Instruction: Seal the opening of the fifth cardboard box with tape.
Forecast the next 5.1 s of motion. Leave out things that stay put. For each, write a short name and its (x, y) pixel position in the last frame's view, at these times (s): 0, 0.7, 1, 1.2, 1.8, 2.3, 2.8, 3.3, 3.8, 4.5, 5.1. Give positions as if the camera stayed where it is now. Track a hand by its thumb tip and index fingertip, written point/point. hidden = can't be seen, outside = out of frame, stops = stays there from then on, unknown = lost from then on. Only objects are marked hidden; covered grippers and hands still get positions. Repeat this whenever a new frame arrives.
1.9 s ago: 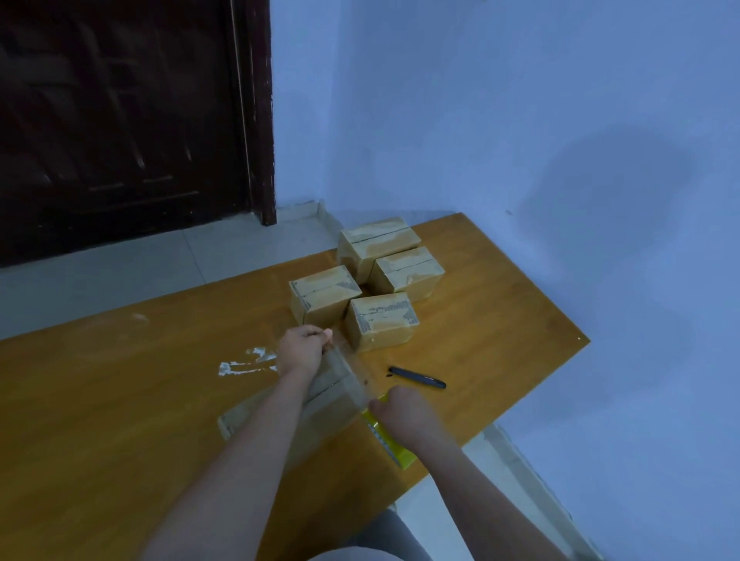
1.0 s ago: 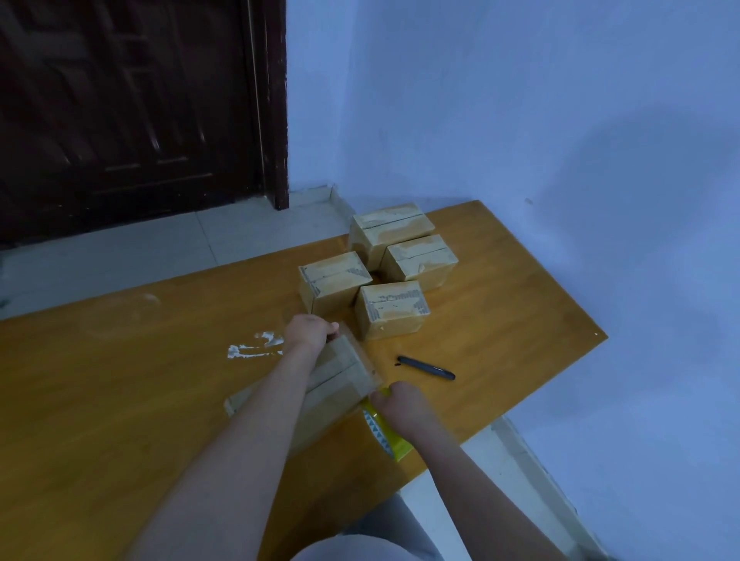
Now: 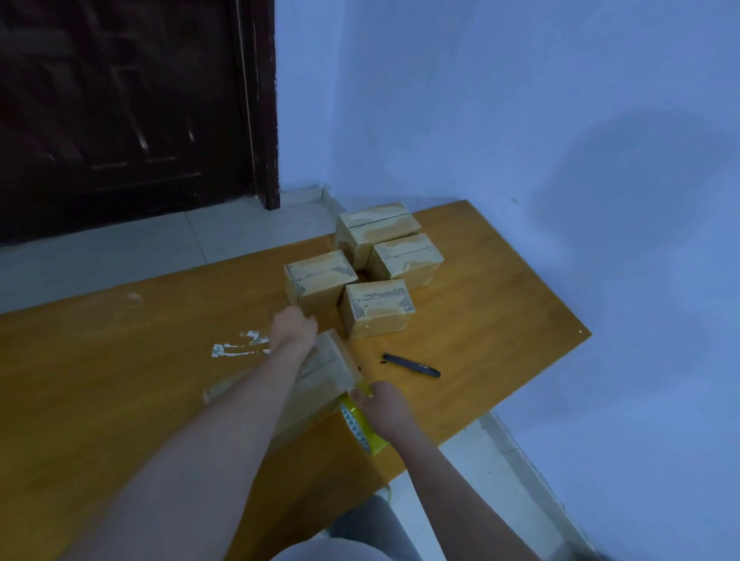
long cardboard box: (298, 387) (254, 381) (254, 382) (254, 384) (253, 383) (255, 385) (260, 382) (263, 380) (270, 380) (264, 390) (257, 394)
yellow tape roll: (362, 421) (341, 416) (340, 421) (336, 424) (339, 439) (342, 441) (341, 447) stops
black utility knife: (412, 365) (412, 365) (412, 365) (412, 365) (412, 365) (412, 365) (412, 365) (412, 365) (402, 382) (382, 410) (365, 415)
left hand: (307, 315)/(302, 317) (333, 369)/(320, 332) (334, 370)/(317, 329) (333, 371)/(321, 332) (328, 374)/(327, 355) (339, 390)/(327, 346) (351, 416)/(320, 347) (355, 418)/(322, 346) stops
right hand: (348, 386)/(367, 407) (342, 393)/(335, 412) (339, 396)/(335, 415) (335, 395)/(349, 419) (344, 412)/(335, 424) (343, 423)/(339, 432) (336, 422)/(330, 435) (398, 384)/(406, 370) (411, 395)/(411, 377) (385, 410)/(377, 395) (367, 412)/(360, 402)

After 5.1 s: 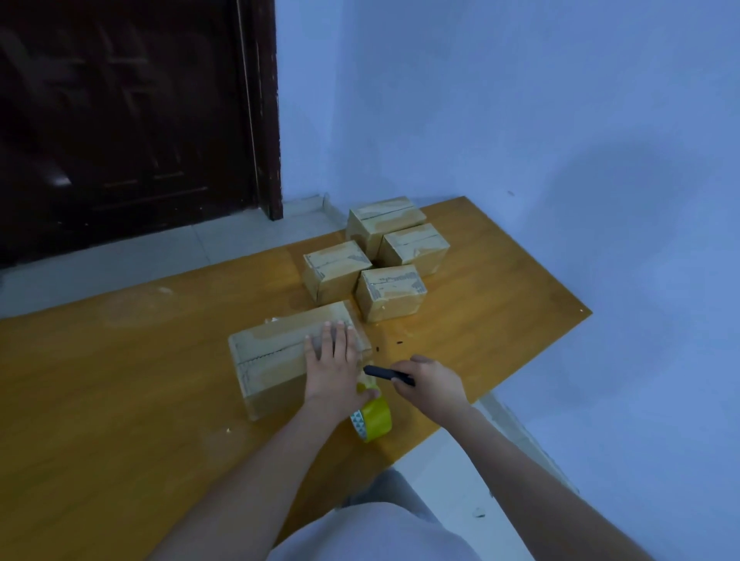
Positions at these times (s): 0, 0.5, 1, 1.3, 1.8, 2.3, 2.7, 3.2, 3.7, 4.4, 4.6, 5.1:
yellow tape roll: (372, 418) (372, 418) (372, 418) (372, 418) (372, 418) (367, 418) (370, 414) (382, 407) (378, 403) stops
black utility knife: (392, 375) (389, 371) (407, 367) (411, 379) (381, 377) (417, 400) stops
left hand: (383, 386)/(346, 321) (381, 384)/(346, 322) (383, 385)/(345, 321) (383, 384)/(346, 322) (381, 384)/(345, 322) (363, 351)/(349, 321) (353, 354)/(346, 323) (357, 344)/(346, 330) (354, 325)/(343, 313) (353, 347)/(339, 316) (356, 344)/(337, 311) (348, 321)/(342, 312)
right hand: (393, 375)/(386, 368) (388, 369)/(384, 365) (407, 367)/(407, 369) (413, 381)/(411, 380) (377, 368)/(370, 369) (361, 388)/(356, 389) (368, 388)/(365, 387) (378, 379)/(375, 377) (375, 374)/(374, 373) (377, 369)/(372, 369) stops

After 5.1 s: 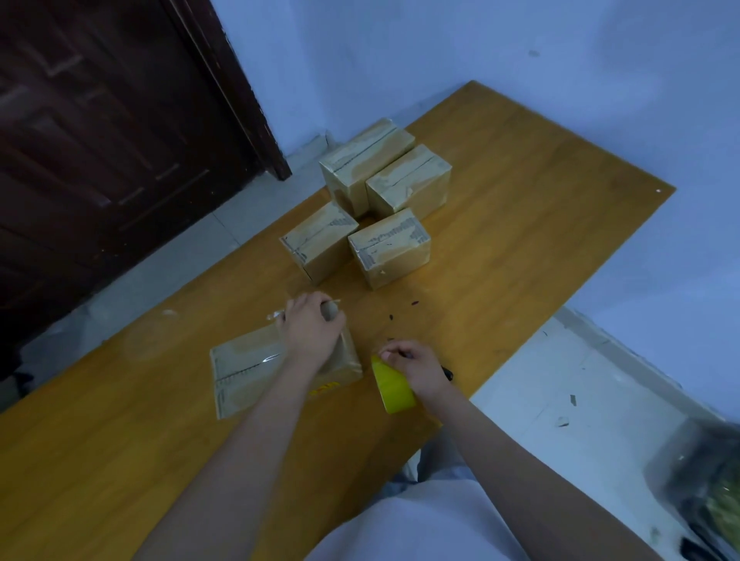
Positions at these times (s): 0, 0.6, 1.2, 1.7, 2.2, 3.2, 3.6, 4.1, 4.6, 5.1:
long cardboard box: (277, 363) (280, 366) (274, 368) (270, 367) (275, 364) (261, 411) (239, 411) (238, 405) stops
yellow tape roll: (393, 385) (392, 382) (392, 380) (392, 382) (392, 382) (366, 366) (363, 365) (345, 349) (305, 310) (284, 352)
left hand: (336, 308)/(329, 298) (342, 309)/(340, 310) (320, 298)/(324, 275) (348, 375)/(343, 368) (347, 360)/(354, 330) (304, 361)/(242, 338) (293, 399)/(300, 347) (308, 297)/(297, 319) (270, 283)/(275, 288) (258, 296)/(247, 309)
right hand: (378, 355)/(373, 356) (376, 349)/(373, 351) (378, 348)/(375, 352) (380, 350)/(375, 353) (381, 351)/(375, 352) (353, 345)/(350, 343) (347, 338)/(341, 342) (308, 307)/(304, 304) (291, 314)/(281, 304) (276, 339)/(288, 354)

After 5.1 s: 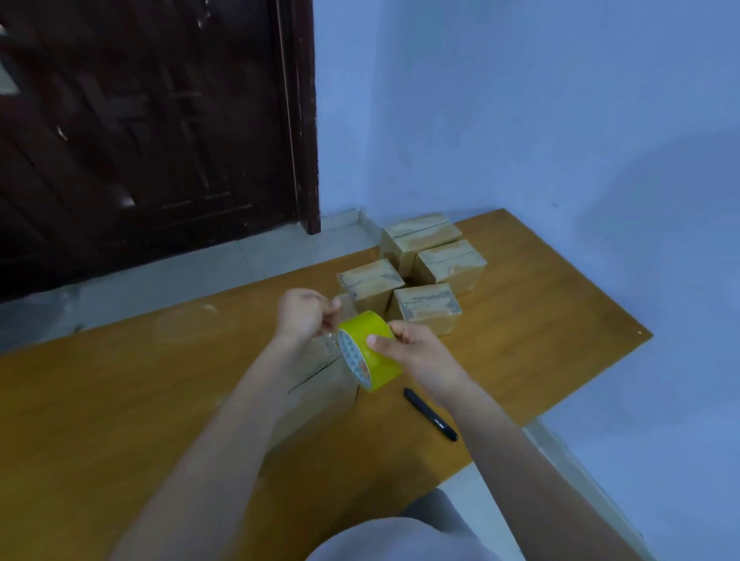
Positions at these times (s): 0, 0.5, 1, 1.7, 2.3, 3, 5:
yellow tape roll: (369, 350) (367, 381) (381, 402) (397, 421) (387, 419) (386, 421) (368, 417)
left hand: (338, 307)/(332, 313) (308, 299)/(307, 307) (307, 299)/(312, 309) (315, 317)/(316, 330) stops
right hand: (366, 338)/(374, 352) (364, 377)/(368, 384) (368, 366)/(382, 388) (382, 391)/(401, 409) (374, 397)/(393, 416) (375, 398)/(390, 416) (355, 389)/(366, 408)

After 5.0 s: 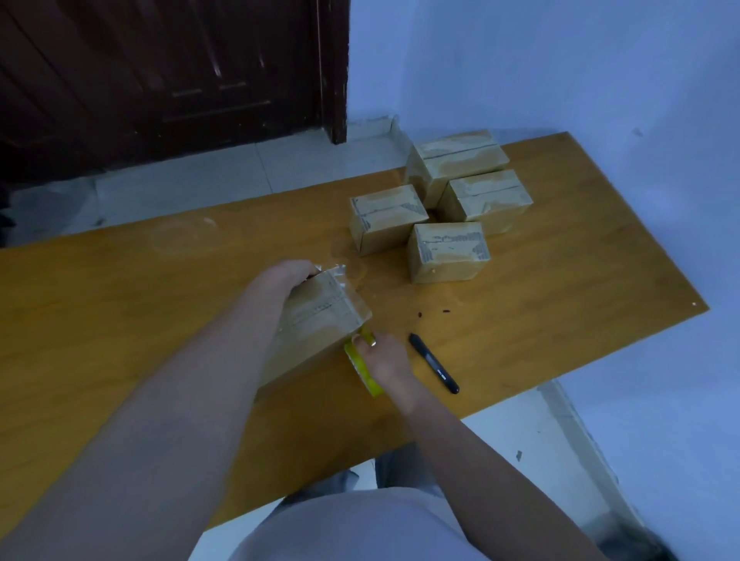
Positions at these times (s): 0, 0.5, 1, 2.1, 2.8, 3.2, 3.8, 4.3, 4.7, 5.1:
long cardboard box: hidden (288, 320) (279, 319) (295, 316) (306, 320) (304, 318) (305, 319) (304, 325) (299, 332) (298, 334)
yellow tape roll: (365, 363) (354, 370) (362, 375) (378, 354) (384, 358) (395, 365) stops
black utility knife: (434, 363) (434, 363) (434, 363) (434, 363) (434, 363) (429, 357) (429, 348) (419, 332) (415, 336) (409, 331)
right hand: (355, 332)/(364, 354) (353, 341)/(363, 342) (356, 351)/(361, 375) (376, 336)/(385, 352) (391, 342)/(389, 361) (419, 344)/(427, 338) (430, 350)/(434, 349) (419, 330)/(413, 321) (411, 334)/(408, 326) (405, 326)/(406, 321)

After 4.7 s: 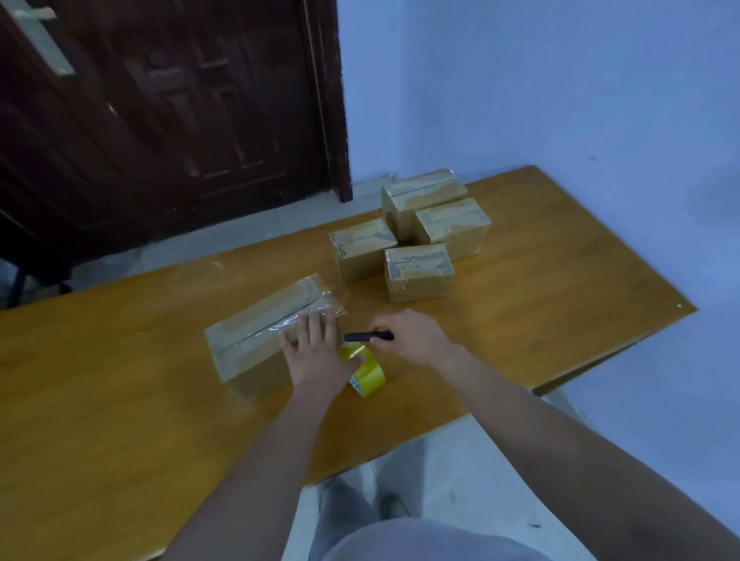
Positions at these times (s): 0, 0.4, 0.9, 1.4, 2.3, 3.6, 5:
black utility knife: (373, 335) (369, 331) (369, 331) (375, 323) hidden (423, 363) (423, 363)
left hand: (365, 347)/(327, 302) (366, 349)/(326, 304) (365, 350)/(326, 304) (366, 348)/(326, 304) (365, 348)/(325, 303) (331, 322)/(324, 315) (322, 289)/(314, 290)
right hand: (369, 333)/(369, 329) (365, 328)/(369, 325) (366, 328)/(371, 328) (376, 319)/(379, 319) (363, 338)/(366, 334) (363, 354)/(364, 352) (351, 353)/(354, 357)

